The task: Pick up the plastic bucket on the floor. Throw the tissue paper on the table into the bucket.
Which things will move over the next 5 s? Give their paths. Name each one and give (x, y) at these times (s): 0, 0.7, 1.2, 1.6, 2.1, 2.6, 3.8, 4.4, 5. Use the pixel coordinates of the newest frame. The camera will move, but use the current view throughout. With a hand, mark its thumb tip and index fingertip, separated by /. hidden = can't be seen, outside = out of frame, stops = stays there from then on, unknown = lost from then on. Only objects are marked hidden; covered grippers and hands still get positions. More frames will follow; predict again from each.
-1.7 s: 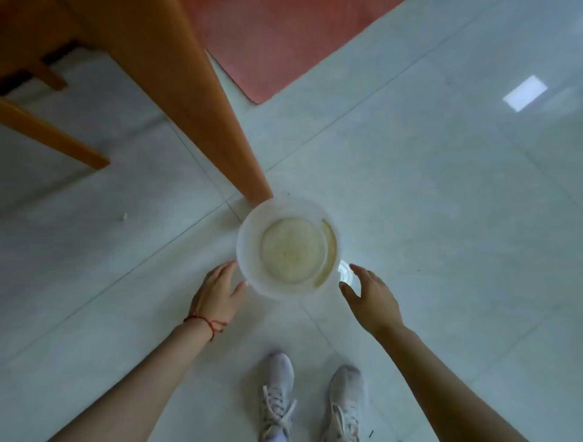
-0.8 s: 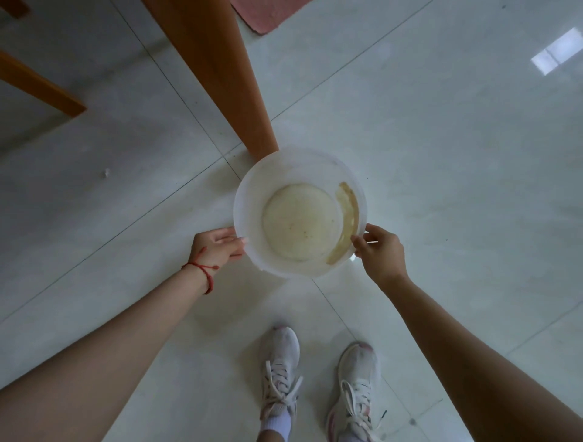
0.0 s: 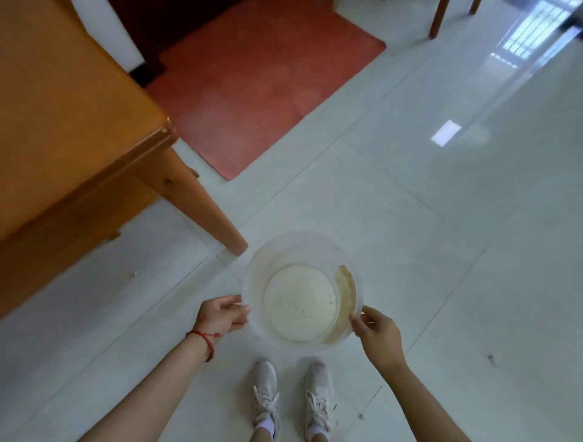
translucent plastic bucket: (302, 293) (510, 163) outside outside outside outside outside outside outside
left hand: (250, 311)/(245, 301) (358, 185)/(323, 170) outside outside outside outside outside outside outside
right hand: (350, 315)/(345, 311) outside outside outside outside outside outside outside outside

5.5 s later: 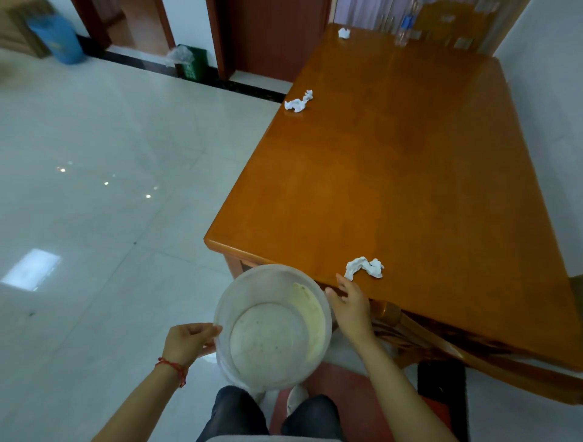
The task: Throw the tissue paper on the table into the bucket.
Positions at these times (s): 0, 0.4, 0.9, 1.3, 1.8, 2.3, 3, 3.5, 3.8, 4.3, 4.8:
translucent plastic bucket: (272, 328) (270, 322) (267, 319) (261, 320) (256, 328) (204, 356) (64, 391) (58, 305) (59, 258) (72, 195) (136, 146)
crumpled white tissue: (363, 267) (360, 264) (351, 264) (291, 281) (269, 326) (225, 352) (94, 382) (84, 302) (83, 259) (92, 204) (149, 155)
left hand: (222, 327)/(223, 327) (219, 330)/(221, 329) (217, 330)/(218, 330) (213, 330)/(213, 329) (203, 350)/(204, 349) (145, 383)/(147, 379) outside outside outside/(7, 272) (28, 190)/(35, 194) (103, 138)/(107, 143)
right hand: (326, 287)/(335, 272) (346, 262)/(372, 248) (348, 263)/(353, 256) (288, 287)/(290, 269) (307, 307)/(315, 285) (263, 337)/(265, 323) (128, 367)/(138, 346) (113, 286)/(121, 275) (108, 247)/(117, 238) (110, 203)/(122, 197) (166, 150)/(174, 149)

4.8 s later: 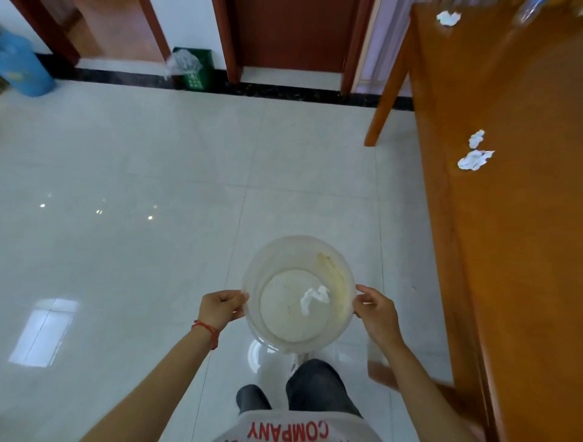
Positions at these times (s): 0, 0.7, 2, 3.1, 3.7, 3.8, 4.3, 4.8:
translucent plastic bucket: (298, 294) (322, 176) (386, 139) (392, 140) (390, 142) (389, 144) (392, 136) (392, 133)
crumpled white tissue: (313, 298) (333, 182) (389, 147) (392, 146) (389, 147) (385, 148) (394, 144) (396, 140)
crumpled white tissue: (475, 159) (475, 159) (475, 159) (475, 160) (419, 134) (406, 134) (396, 143) (398, 140)
small crumpled white tissue: (476, 139) (476, 139) (476, 139) (476, 139) (476, 139) (476, 139) (476, 139) (468, 125)
left hand: (246, 295)/(246, 294) (284, 163)/(285, 163) (369, 114)/(371, 114) (378, 115)/(377, 113) (377, 118)/(377, 117) (377, 117)/(377, 119) (374, 113)/(374, 110) (372, 111)/(377, 106)
right hand: (353, 297)/(353, 285) (368, 196)/(371, 191) (402, 169)/(410, 171) (468, 149)/(489, 159) (415, 129)/(423, 130) (403, 129)/(413, 132) (474, 122)/(495, 130) (466, 124)/(472, 123)

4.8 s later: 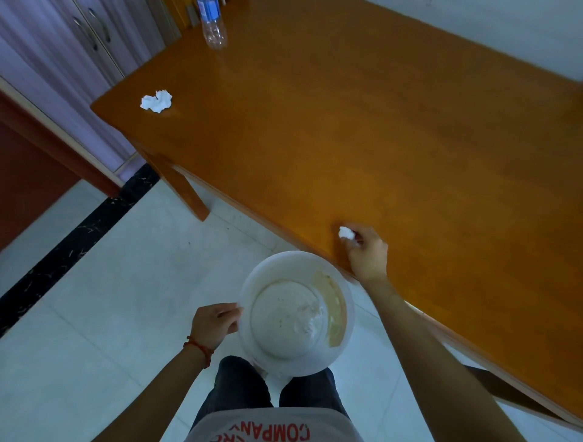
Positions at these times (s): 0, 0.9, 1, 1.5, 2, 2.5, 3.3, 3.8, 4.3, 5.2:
translucent plastic bucket: (296, 314) (261, 320) (249, 325) (172, 372) (82, 416) outside outside outside (41, 172) (80, 165)
crumpled white tissue: (311, 319) (286, 328) (276, 332) (202, 363) (118, 399) (6, 365) hidden hidden hidden hidden
crumpled white tissue: (307, 311) (276, 324) (266, 328) (188, 369) (102, 408) outside outside outside (41, 184) (84, 172)
small crumpled white tissue: (346, 233) (261, 293) (249, 300) (162, 349) (72, 395) outside outside outside (54, 159) (92, 150)
left hand: (241, 309)/(246, 311) (205, 333)/(208, 334) (192, 344)/(195, 340) (113, 426)/(114, 419) outside outside outside outside (3, 158)/(15, 159) (42, 151)/(46, 148)
right hand: (345, 237)/(344, 225) (312, 302)/(315, 288) (303, 304)/(304, 290) (223, 326)/(222, 310) (128, 349)/(126, 332) (31, 319)/(37, 304) (1, 198)/(9, 191) (25, 175)/(36, 169) (74, 182)/(86, 177) (118, 165)/(136, 165)

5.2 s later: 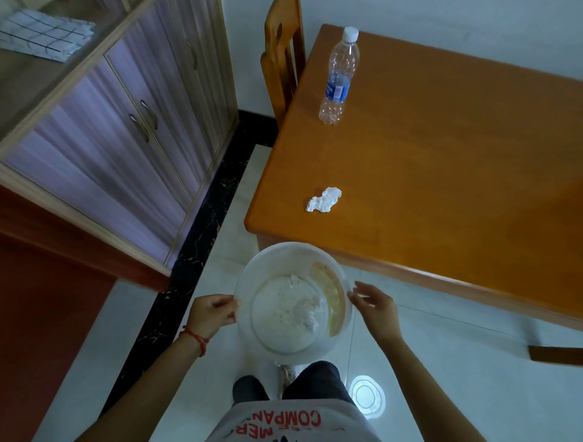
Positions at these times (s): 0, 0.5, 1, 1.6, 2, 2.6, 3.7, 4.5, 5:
translucent plastic bucket: (293, 303) (291, 302) (291, 301) (281, 306) (243, 320) (167, 340) (175, 166) (220, 127) (229, 122)
crumpled white tissue: (307, 312) (305, 307) (303, 303) (278, 315) (260, 324) (185, 346) (187, 175) (225, 135) (232, 129)
small crumpled white tissue: (292, 281) (289, 277) (288, 274) (276, 282) (240, 295) (160, 315) (180, 152) (232, 116) (239, 113)
crumpled white tissue: (324, 200) (322, 199) (320, 209) (281, 300) (238, 343) (161, 365) (169, 187) (210, 141) (217, 135)
left hand: (240, 301)/(244, 296) (239, 302)/(240, 306) (239, 301)/(241, 303) (227, 309)/(230, 308) (186, 332)/(188, 331) (96, 363)/(101, 351) (125, 164)/(127, 162) (186, 109)/(189, 113) (200, 104)/(203, 105)
right hand: (348, 292)/(352, 283) (316, 200)/(331, 182) (321, 209)/(320, 201) (275, 302)/(280, 275) (301, 298)/(311, 280) (231, 314)/(228, 311) (225, 161)/(226, 160) (256, 139)/(262, 141) (264, 136)/(266, 138)

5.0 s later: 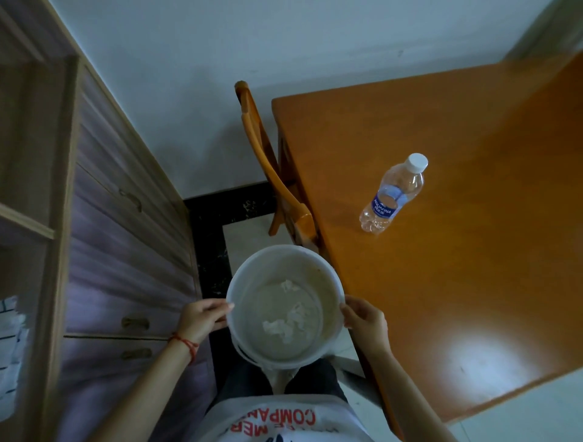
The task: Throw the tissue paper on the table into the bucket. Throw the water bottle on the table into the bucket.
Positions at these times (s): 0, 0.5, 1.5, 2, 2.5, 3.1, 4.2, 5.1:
translucent plastic bucket: (285, 307) (289, 299) (290, 299) (288, 308) (281, 313) (274, 327) outside outside
crumpled white tissue: (296, 315) (298, 306) (298, 304) hidden hidden hidden hidden hidden
crumpled white tissue: (277, 328) (278, 318) (279, 316) hidden hidden hidden hidden hidden
clear water bottle with blue label: (392, 194) (392, 194) (379, 228) (288, 304) (279, 308) (274, 319) outside outside
left hand: (233, 304)/(234, 299) (238, 296)/(237, 292) (238, 298)/(237, 293) (234, 306)/(235, 301) (227, 318)/(227, 313) (219, 341)/(220, 334) outside/(245, 432) outside
right hand: (342, 303)/(338, 299) (370, 262)/(381, 250) (379, 220)/(405, 201) (280, 292)/(299, 266) (322, 299)/(336, 272) (330, 312)/(329, 301) outside outside

